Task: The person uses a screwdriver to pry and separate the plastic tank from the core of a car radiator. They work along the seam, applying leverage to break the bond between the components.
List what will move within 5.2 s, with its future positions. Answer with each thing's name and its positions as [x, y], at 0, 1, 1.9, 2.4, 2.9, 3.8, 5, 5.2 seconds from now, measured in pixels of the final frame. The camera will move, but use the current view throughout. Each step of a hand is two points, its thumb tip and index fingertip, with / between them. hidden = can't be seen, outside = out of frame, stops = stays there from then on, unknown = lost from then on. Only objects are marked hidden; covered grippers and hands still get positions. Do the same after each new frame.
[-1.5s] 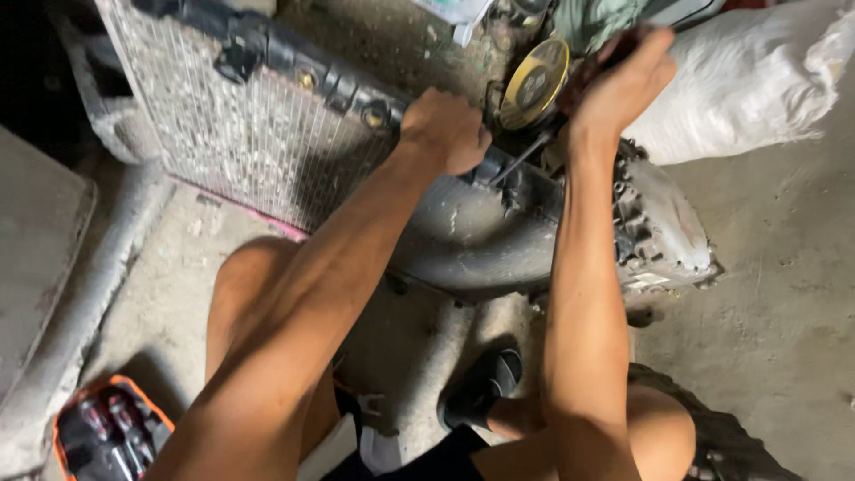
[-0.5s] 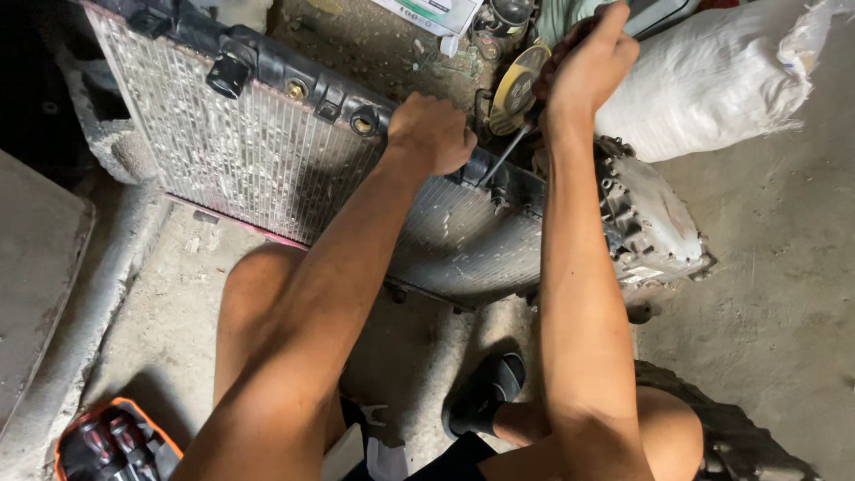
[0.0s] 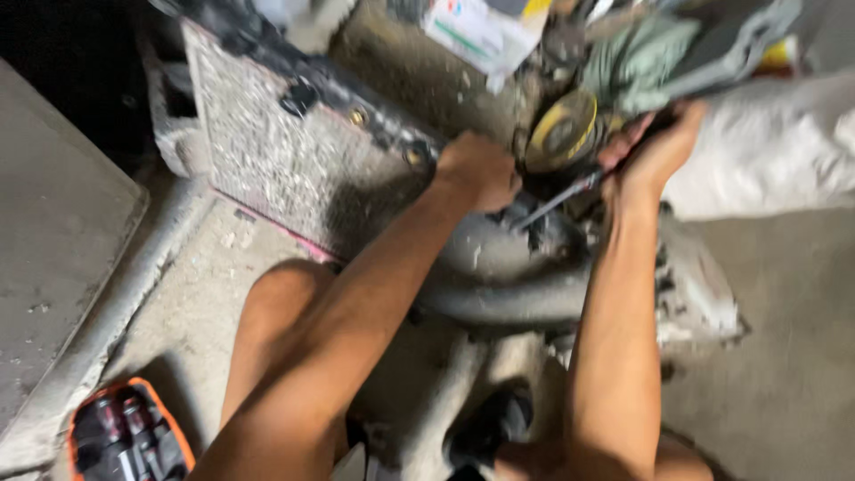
black-handled screwdriver: [597, 176] [586, 239] [558, 181] [562, 171] [563, 164] [561, 175] [657, 243] [623, 263]
car radiator with black plastic tank: [381, 200] [385, 207] [384, 209] [383, 213] [382, 212] [384, 213] [386, 207] [412, 218]
left hand: [517, 180]/[488, 186] [514, 186]/[480, 190] [516, 185]/[491, 190] [517, 186]/[490, 192] [518, 185]/[492, 188] [520, 185]/[487, 196] [515, 186]/[474, 196] [522, 187]/[478, 191]
right hand: [691, 98]/[656, 126] [709, 214]/[643, 235] [638, 82]/[607, 109] [632, 64]/[623, 82] [632, 45]/[622, 60] [635, 67]/[609, 100] [848, 243]/[757, 246] [759, 280]/[689, 275]

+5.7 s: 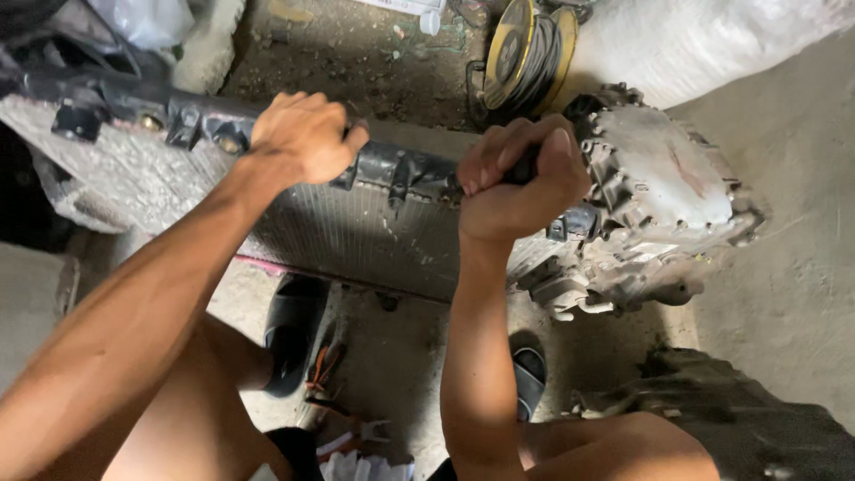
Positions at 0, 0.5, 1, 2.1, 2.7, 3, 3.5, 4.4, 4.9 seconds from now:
black-handled screwdriver: [514, 171] [471, 137] [469, 131] [470, 118] [464, 145] [462, 121] [484, 132] [459, 127] [408, 145]
car radiator with black plastic tank: [294, 203] [294, 207] [291, 206] [290, 207] [288, 209] [289, 208] [290, 212] [249, 195] [249, 195]
right hand: [573, 138]/[516, 167] [585, 37]/[526, 83] [573, 18]/[520, 68] [568, 9]/[523, 55] [574, 39]/[510, 86] [550, 12]/[508, 56] [589, 15]/[534, 62] outside/[499, 46] [426, 74]/[422, 142]

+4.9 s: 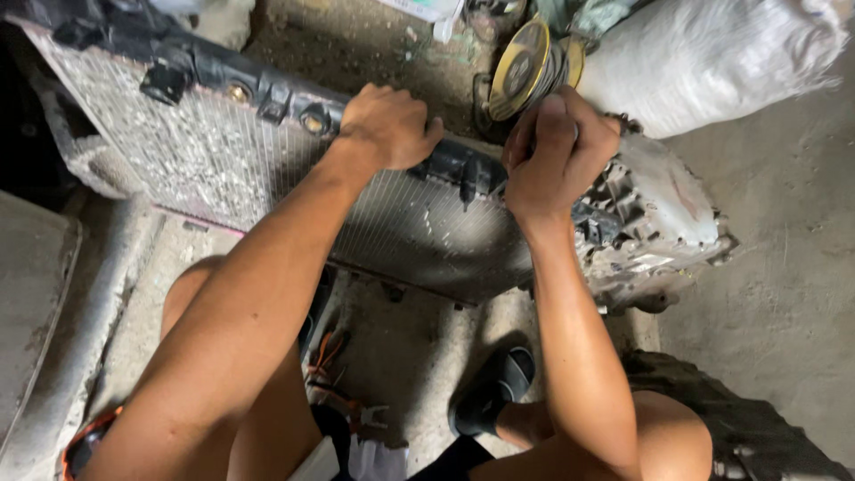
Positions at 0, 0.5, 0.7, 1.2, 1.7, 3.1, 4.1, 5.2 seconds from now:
black-handled screwdriver: [526, 150] [570, 205] [566, 201] [536, 156] [542, 166] [541, 193] [549, 240] [566, 225]
left hand: [441, 121]/[399, 146] [498, 176]/[468, 171] [516, 223]/[506, 171] [532, 196]/[502, 167] [479, 144]/[436, 154] [517, 186]/[465, 161] [509, 178]/[473, 151] [496, 174]/[469, 150]
right hand: [563, 95]/[535, 148] [628, 187]/[574, 191] [646, 182]/[587, 213] [645, 75]/[587, 110] [660, 100]/[598, 140] [660, 175]/[601, 196] [650, 307]/[594, 290] [723, 262]/[635, 255]

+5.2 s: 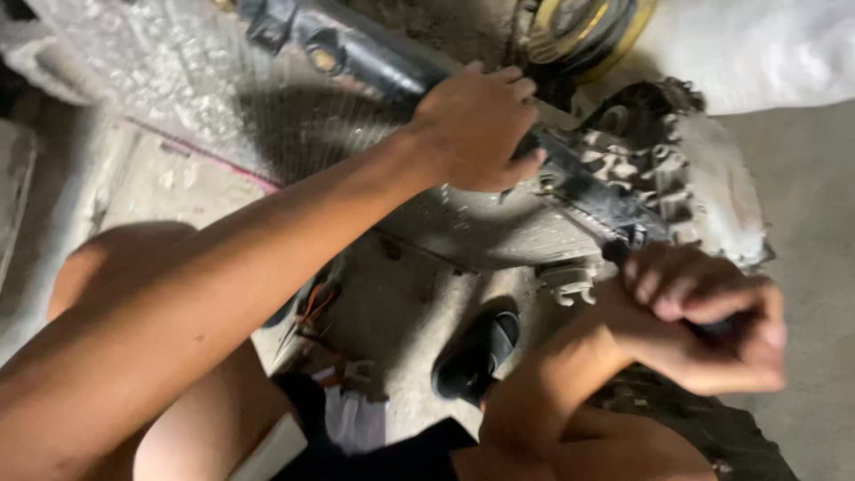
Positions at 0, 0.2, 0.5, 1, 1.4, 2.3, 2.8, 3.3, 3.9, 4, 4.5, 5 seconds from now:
black-handled screwdriver: [617, 253] [643, 260] [603, 260] [593, 247] [619, 211] [632, 235] [618, 230] [661, 168] [623, 203] [612, 194] [605, 128] [597, 127]
car radiator with black plastic tank: [323, 128] [324, 110] [326, 122] stops
left hand: [539, 162]/[509, 121] [530, 152]/[501, 115] [525, 154]/[494, 124] [528, 163]/[495, 132] [515, 162]/[480, 142] [516, 160]/[482, 140] [512, 161]/[485, 141] [517, 162]/[484, 141] [533, 158]/[491, 139] [533, 161]/[491, 142] [546, 174]/[483, 154] [546, 173]/[492, 137]
right hand: [811, 351]/[697, 313] [810, 381]/[721, 338] [729, 368]/[657, 331] [724, 342]/[652, 306] [811, 265]/[712, 235] [802, 309]/[715, 283] [786, 302]/[701, 270] outside/[777, 144] outside/[729, 222] [831, 206]/[711, 195] [815, 12]/[704, 60] [805, 9]/[687, 68]

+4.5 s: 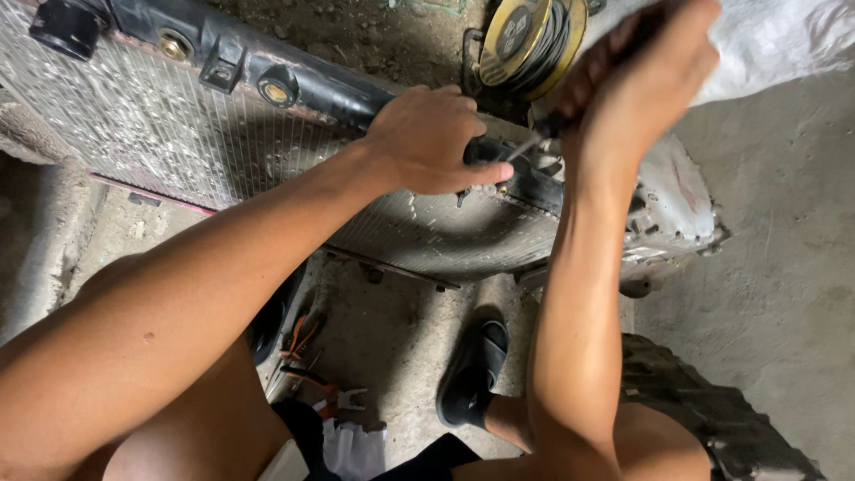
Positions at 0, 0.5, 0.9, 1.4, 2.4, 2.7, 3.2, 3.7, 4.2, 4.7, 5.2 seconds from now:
black-handled screwdriver: [550, 127] [543, 126] [543, 149] [543, 160] [550, 135] [553, 129] [547, 172] [599, 163] [532, 198] [540, 168] [573, 182]
left hand: [505, 177]/[445, 166] [506, 176]/[452, 150] [504, 192]/[450, 153] [505, 198]/[442, 158] [506, 186]/[448, 154] [505, 185]/[451, 150] [505, 204]/[442, 152] [510, 193]/[451, 153] [512, 211]/[443, 163] [520, 191]/[457, 147] [521, 196]/[453, 158]
right hand: [708, 5]/[626, 56] [697, 2]/[611, 64] [708, 64]/[616, 106] [709, 98]/[612, 133] [735, 44]/[626, 90] [734, 48]/[631, 97] [742, 136]/[626, 161] [817, 132]/[686, 146] [671, 208]/[595, 206] [711, 129]/[617, 134] [735, 175]/[637, 169]

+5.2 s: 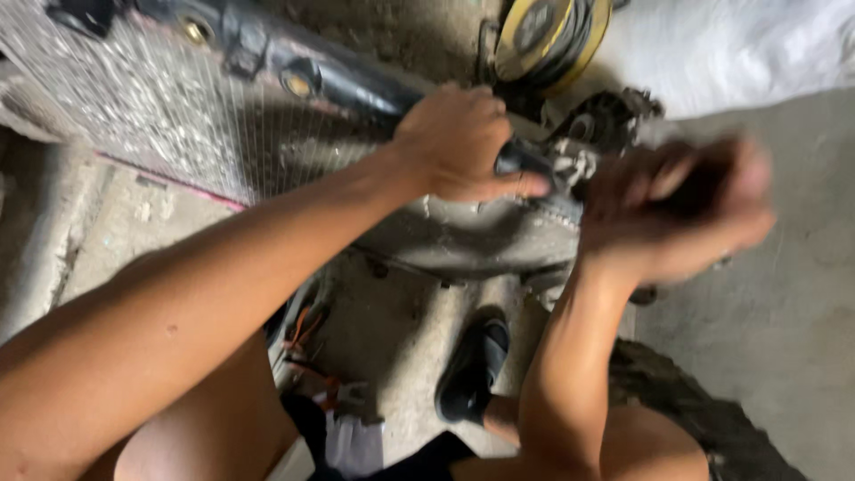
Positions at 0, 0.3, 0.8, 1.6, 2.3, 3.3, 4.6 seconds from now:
black-handled screwdriver: [601, 195] [577, 253] [576, 176] [580, 142] [586, 123] [569, 99] [558, 76]
left hand: [541, 204]/[471, 158] [524, 227]/[487, 139] [550, 198]/[474, 154] [553, 182]/[472, 150] [558, 191]/[472, 152] [548, 162]/[478, 139] [555, 158]/[482, 133]
right hand: [779, 202]/[669, 186] [662, 281]/[592, 254] [766, 142]/[654, 148] [761, 50]/[673, 78] outside/[692, 50] outside/[618, 18] outside

